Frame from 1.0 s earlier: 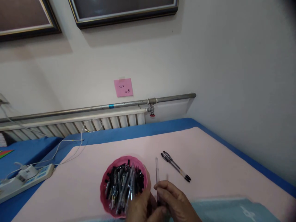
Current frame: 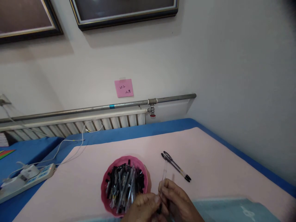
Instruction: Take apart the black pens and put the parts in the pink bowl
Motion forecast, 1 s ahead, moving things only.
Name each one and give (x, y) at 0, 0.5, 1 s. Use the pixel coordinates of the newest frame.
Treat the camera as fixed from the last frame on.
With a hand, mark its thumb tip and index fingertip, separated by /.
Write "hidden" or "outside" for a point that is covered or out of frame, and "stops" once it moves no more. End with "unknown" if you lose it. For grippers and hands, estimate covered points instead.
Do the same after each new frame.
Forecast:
black pen with clear barrel: (163, 183) (163, 182) (155, 183)
left hand: (158, 191)/(164, 212) (159, 191)/(164, 208) (154, 186)/(154, 196)

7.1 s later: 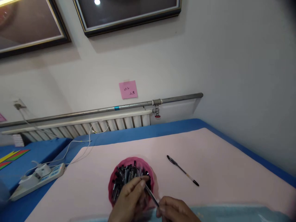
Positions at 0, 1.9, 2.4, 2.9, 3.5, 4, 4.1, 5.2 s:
black pen with clear barrel: (152, 196) (148, 193) (138, 187) (143, 190) (144, 197) hidden hidden hidden
left hand: (144, 177)/(146, 179) (134, 169)/(136, 178) (126, 167)/(129, 175) (134, 170)/(136, 178) (108, 165)/(111, 171) (122, 168)/(124, 168) (126, 172)/(129, 174) (128, 174)/(130, 177)

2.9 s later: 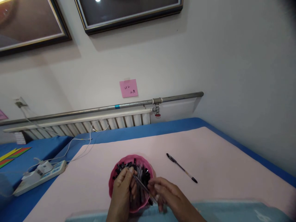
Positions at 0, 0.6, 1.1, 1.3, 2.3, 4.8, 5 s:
black pen with clear barrel: (142, 186) (144, 193) hidden hidden hidden hidden hidden
black pen with clear barrel: (182, 168) (182, 168) (182, 168) (182, 168) (182, 168) (148, 191) (149, 189)
left hand: (134, 167)/(136, 175) (108, 162)/(112, 167) (122, 165)/(124, 165) (126, 168)/(129, 171) (128, 171)/(130, 174) (138, 169)/(140, 176) (138, 170)/(139, 176)
right hand: (153, 186)/(148, 186) (155, 199)/(157, 209) (157, 185)/(154, 188) (157, 190)/(153, 190) (162, 169)/(158, 161) (153, 188)/(151, 210) (151, 200)/(154, 199)

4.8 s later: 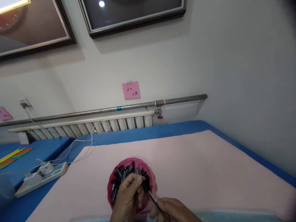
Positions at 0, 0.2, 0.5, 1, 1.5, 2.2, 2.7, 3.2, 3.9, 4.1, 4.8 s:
black pen with clear barrel: (152, 197) (152, 196) (152, 196) (152, 195) (153, 198) (151, 195) (149, 193) (149, 197) (151, 194) (152, 192) (153, 189)
black ink refill: hidden hidden hidden hidden hidden hidden hidden (129, 183) (137, 181) (114, 171) hidden
left hand: (141, 174)/(142, 181) (141, 175)/(142, 181) (139, 174)/(141, 179) (140, 173)/(141, 181) (126, 170)/(122, 175) (143, 176)/(147, 181) (138, 172)/(140, 181) (120, 166)/(117, 177) (135, 174)/(136, 179) (120, 168)/(117, 180) (124, 174)/(126, 177)
right hand: (157, 195)/(154, 218) (155, 208)/(157, 206) (156, 196)/(154, 215) (155, 202)/(155, 210) (156, 204)/(158, 213) (156, 199)/(157, 214) unknown

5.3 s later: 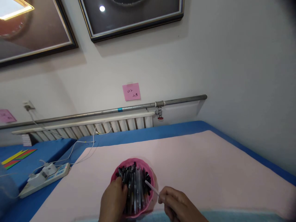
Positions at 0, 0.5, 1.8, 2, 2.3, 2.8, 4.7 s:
black pen with clear barrel: (154, 189) (154, 188) (145, 184) (143, 181) (141, 181) (127, 173) hidden
left hand: (123, 183)/(125, 186) (136, 180)/(138, 179) (138, 170)/(140, 180) (136, 170)/(138, 181) (133, 169)/(137, 178) (120, 165)/(124, 175) (132, 172)/(129, 183)
right hand: (160, 194)/(160, 203) (160, 192)/(160, 205) (153, 195)/(153, 203) (153, 188)/(155, 204) (150, 186)/(155, 198) (135, 173)/(135, 183) unknown

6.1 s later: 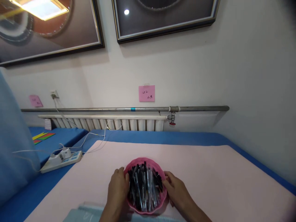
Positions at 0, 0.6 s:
left hand: (126, 172)/(126, 172) (140, 176)/(144, 174)
right hand: (164, 177)/(159, 173) (157, 191)/(152, 191)

